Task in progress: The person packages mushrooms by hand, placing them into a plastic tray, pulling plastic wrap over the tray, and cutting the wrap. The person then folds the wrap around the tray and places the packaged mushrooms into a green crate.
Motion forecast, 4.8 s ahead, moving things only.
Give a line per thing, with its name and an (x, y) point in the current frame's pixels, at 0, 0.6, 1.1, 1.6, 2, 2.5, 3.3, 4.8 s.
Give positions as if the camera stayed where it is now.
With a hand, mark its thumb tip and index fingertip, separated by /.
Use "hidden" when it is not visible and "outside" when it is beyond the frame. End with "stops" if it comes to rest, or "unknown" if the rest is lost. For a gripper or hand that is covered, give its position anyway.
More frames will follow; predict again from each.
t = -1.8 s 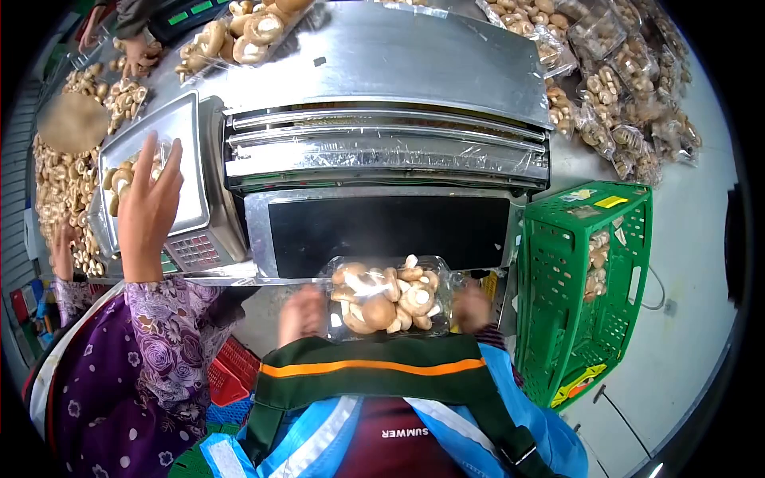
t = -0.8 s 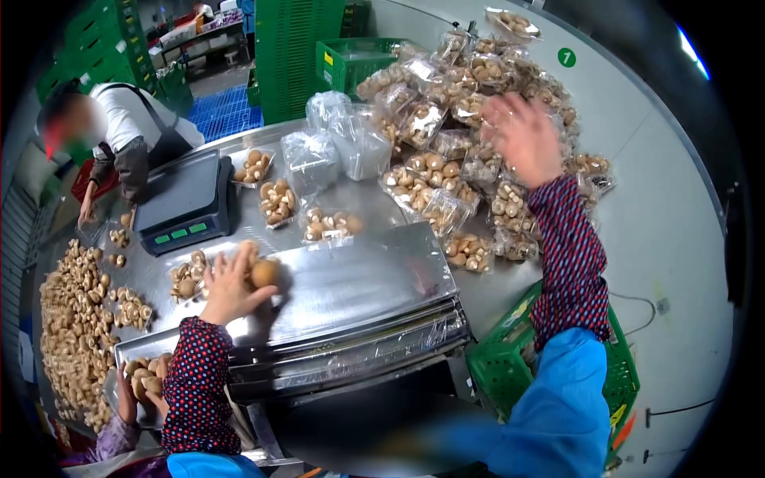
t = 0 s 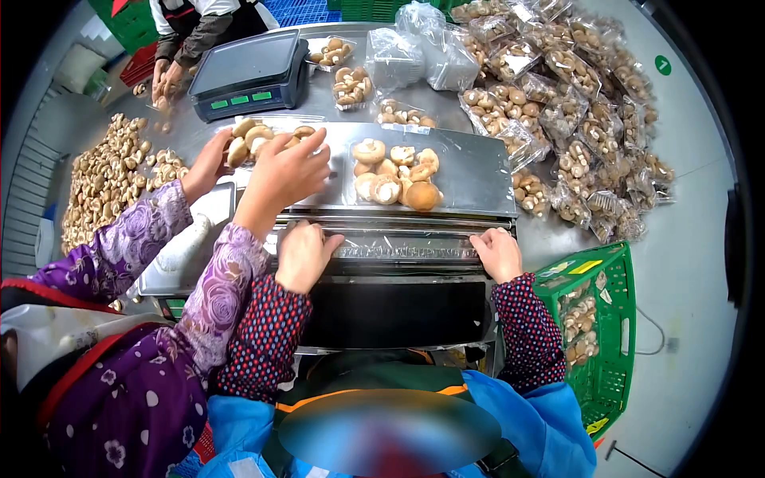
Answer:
clear tray of mushrooms: (396, 174) (396, 174) (401, 176) (414, 304) (387, 321) (366, 369) (624, 60) hidden
clear tray of mushrooms: (265, 143) (265, 143) (265, 143) (265, 143) (265, 143) (265, 143) (299, 156) (411, 168)
clear plastic wrap: (400, 247) (398, 158) (404, 197) (405, 275) (389, 245) (389, 245) (389, 245) (412, 156)
left hand: (332, 241)/(316, 240) (295, 92)/(302, 91) (389, 140)/(379, 137) (350, 329)/(374, 269) (314, 284)/(314, 278) (295, 345)/(301, 353) (292, 162)/(278, 121) (383, 95)/(382, 94)
right hand: (476, 240)/(487, 248) (529, 106)/(525, 113) (432, 148)/(420, 156) (482, 263)/(450, 271) (451, 315)/(441, 328) (425, 360)/(423, 365) (655, 120)/(631, 99) (460, 114)/(452, 112)

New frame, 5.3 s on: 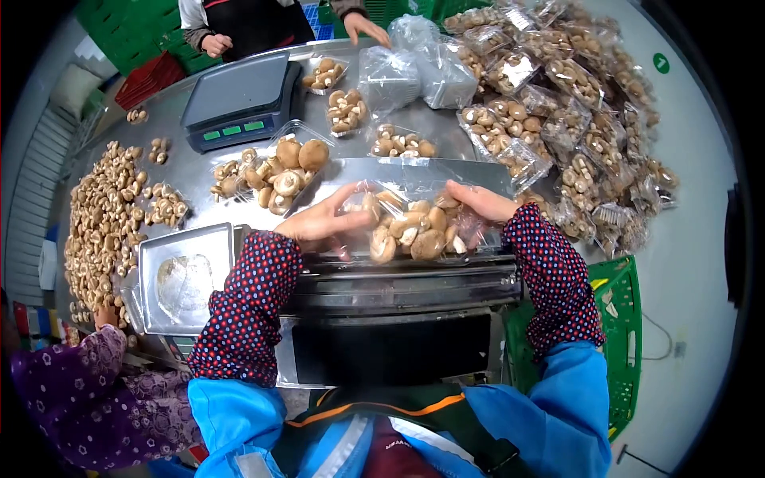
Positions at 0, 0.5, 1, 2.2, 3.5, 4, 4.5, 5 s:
clear tray of mushrooms: (412, 226) (398, 364) (388, 401) (633, 30) hidden hidden hidden hidden
clear tray of mushrooms: (290, 171) (290, 171) (290, 171) (294, 169) (390, 231) (387, 217) (397, 340) (385, 392)
clear plastic wrap: (412, 229) (395, 323) (387, 294) (387, 294) (401, 253) (390, 228) (387, 302) (382, 290)
left hand: (372, 224)/(375, 192) (324, 357)/(332, 352) (311, 388)/(322, 394) (312, 182)/(290, 141) (214, 212)/(244, 202) (346, 194)/(350, 194) (332, 345)/(341, 337) (290, 378)/(300, 382)
right hand: (449, 189)/(440, 205) (451, 343)/(440, 340) (465, 382)/(461, 392) (655, 111)/(634, 94) (563, 226)/(554, 221) (437, 180)/(422, 189) (455, 325)/(443, 328) (474, 379)/(470, 383)

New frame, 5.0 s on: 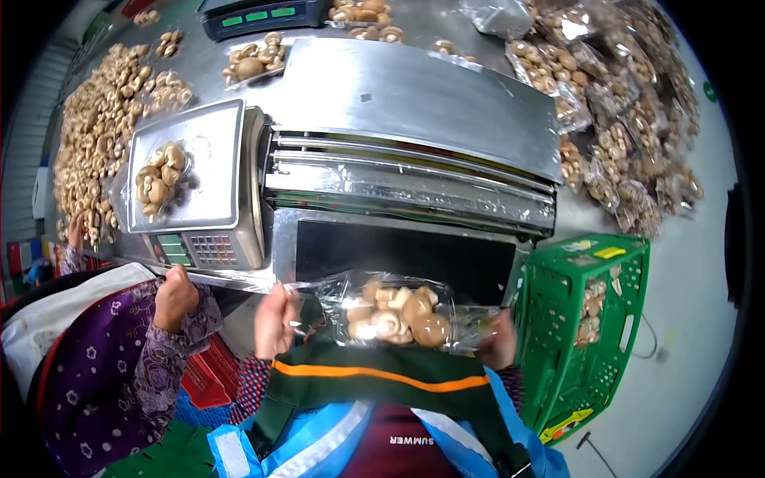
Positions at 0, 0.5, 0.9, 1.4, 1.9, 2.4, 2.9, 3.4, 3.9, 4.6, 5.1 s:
clear tray of mushrooms: (396, 312) (395, 329) (680, 123) hidden hidden hidden hidden hidden hidden hidden hidden
clear tray of mushrooms: (160, 179) (160, 179) (160, 179) (160, 179) (160, 179) (369, 82) (448, 108) (448, 108) (450, 102) (450, 280) (400, 310)
clear plastic wrap: (409, 191) (409, 191) (409, 191) (409, 191) (409, 191) (409, 191) (429, 194) (435, 221) (440, 105) (409, 208) (410, 191)
left hand: (288, 283)/(300, 289) (241, 237)/(255, 222) (355, 157)/(358, 146) (274, 174)/(274, 160) (349, 236)/(354, 221) (345, 97)/(348, 63) (344, 168)/(304, 161) (269, 216)/(277, 236) (433, 33)/(419, 33) (349, 273)/(367, 254) (297, 273)/(311, 287)
right hand: (490, 314)/(485, 318) (454, 339)/(444, 319) (665, 169)/(640, 139) (392, 22)/(383, 27) outside (368, 101)/(365, 57) (530, 194)/(547, 200) (580, 272)/(586, 291) (482, 75)/(469, 70) (525, 249)/(492, 252) (510, 304)/(504, 319)

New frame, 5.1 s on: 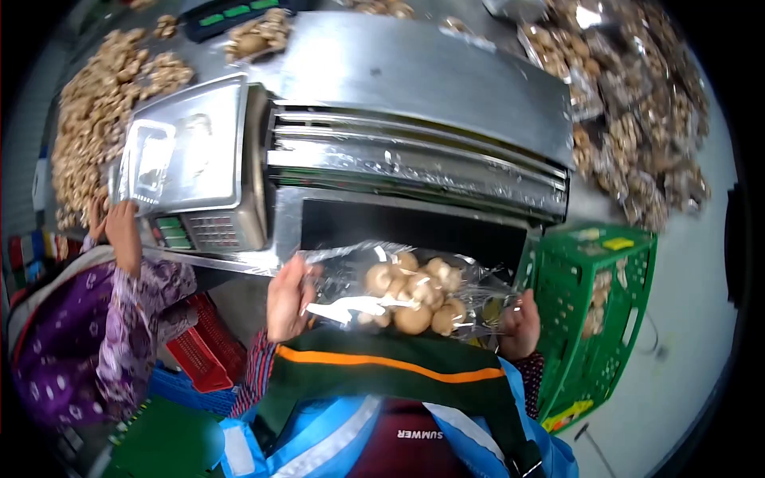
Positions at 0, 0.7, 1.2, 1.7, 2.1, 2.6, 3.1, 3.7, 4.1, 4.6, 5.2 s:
clear tray of mushrooms: (410, 294) (461, 262) hidden hidden hidden hidden hidden hidden hidden hidden hidden
clear tray of mushrooms: (382, 8) (382, 8) (382, 8) (388, 25) outside (476, 88) (476, 88) (468, 93) (475, 250) (416, 257) (490, 359)
clear plastic wrap: (416, 167) (416, 167) (416, 167) (416, 167) (416, 167) (446, 174) (454, 216) (396, 98) (422, 212) (417, 169) (417, 169)
left hand: (305, 257)/(319, 270) (421, 231)/(426, 215) (247, 7)/outside (352, 23)/(357, 22) outside (371, 136)/(339, 124) (296, 201)/(293, 232) (440, 31)/(430, 36) (411, 217)/(410, 204) (318, 218)/(329, 245) (501, 304)/(505, 307)
right hand: (520, 291)/(514, 306) (525, 244)/(504, 231) outside (424, 13)/(423, 15) outside (556, 180)/(568, 197) (622, 258)/(622, 280) (530, 77)/(501, 73) (564, 234)/(531, 213) (512, 282)/(506, 289) (577, 338)/(562, 304)

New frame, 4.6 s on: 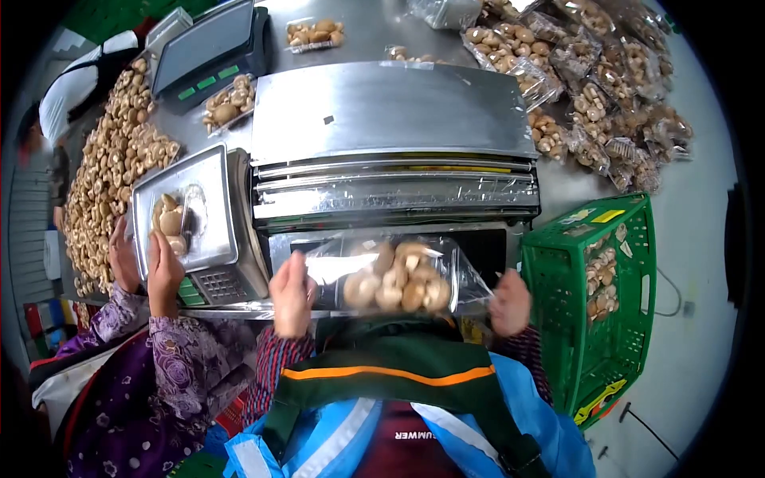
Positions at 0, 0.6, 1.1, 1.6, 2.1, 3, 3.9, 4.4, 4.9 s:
clear tray of mushrooms: (396, 277) (473, 358) (575, 362) hidden hidden hidden hidden hidden hidden
clear tray of mushrooms: (228, 104) (228, 104) (228, 104) (228, 104) (228, 104) (215, 98) (405, 107) (405, 107) (402, 100)
clear plastic wrap: (394, 197) (394, 197) (394, 197) (394, 197) hidden hidden (410, 194) (410, 218) (398, 118)
left hand: (298, 257)/(311, 279) (464, 302)/(474, 305) (425, 193)/(424, 178) (140, 258)/(136, 249) (153, 275)/(147, 261) (176, 120)/(172, 108) (309, 191)/(291, 175) (274, 253)/(275, 273) (360, 70)/(361, 65)
right hand: (498, 282)/(494, 291) (565, 320)/(538, 290) (608, 346)/(596, 349) (600, 228)/(595, 213) (183, 146)/(185, 136) (243, 86)/(245, 80) (516, 182)/(532, 189) (547, 250)/(550, 262) (430, 58)/(423, 70)

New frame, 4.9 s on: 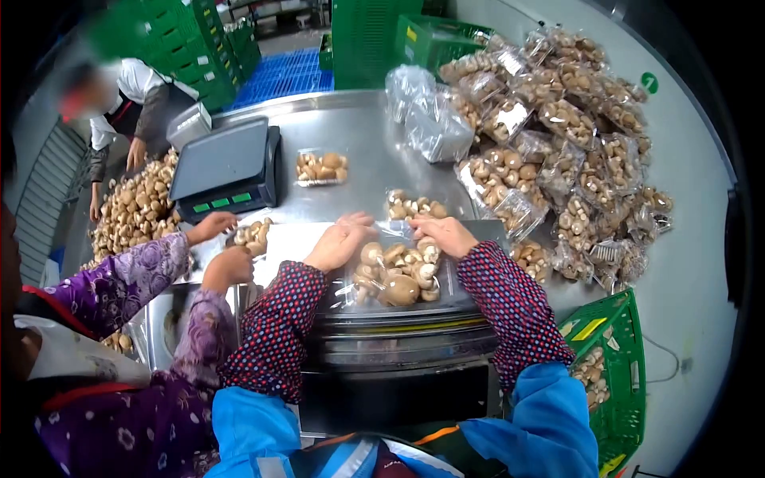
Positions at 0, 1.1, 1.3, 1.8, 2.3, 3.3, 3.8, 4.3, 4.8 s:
clear tray of mushrooms: (397, 270) (411, 402) (393, 444) (415, 446) (697, 177) hidden hidden hidden hidden
clear tray of mushrooms: (251, 237) (251, 237) (251, 237) (251, 237) (251, 237) (251, 237) (294, 214) (294, 174) (403, 287)
clear plastic wrap: (394, 263) (392, 344) stops
left hand: (361, 236)/(362, 229) (328, 394)/(337, 398) (299, 429)/(314, 436) (434, 427)/(440, 430) (445, 413)/(447, 406) (251, 225)/(251, 220) (273, 221)/(266, 217) (261, 183)/(263, 177) (361, 288)/(362, 271)
right hand: (423, 226)/(417, 234) (478, 398)/(468, 406) (478, 430)/(471, 440) (448, 468)/(431, 462) (703, 215)/(678, 197) (342, 196)/(343, 199) (316, 209)/(320, 212) (336, 171)/(339, 168) (462, 291)/(467, 284)

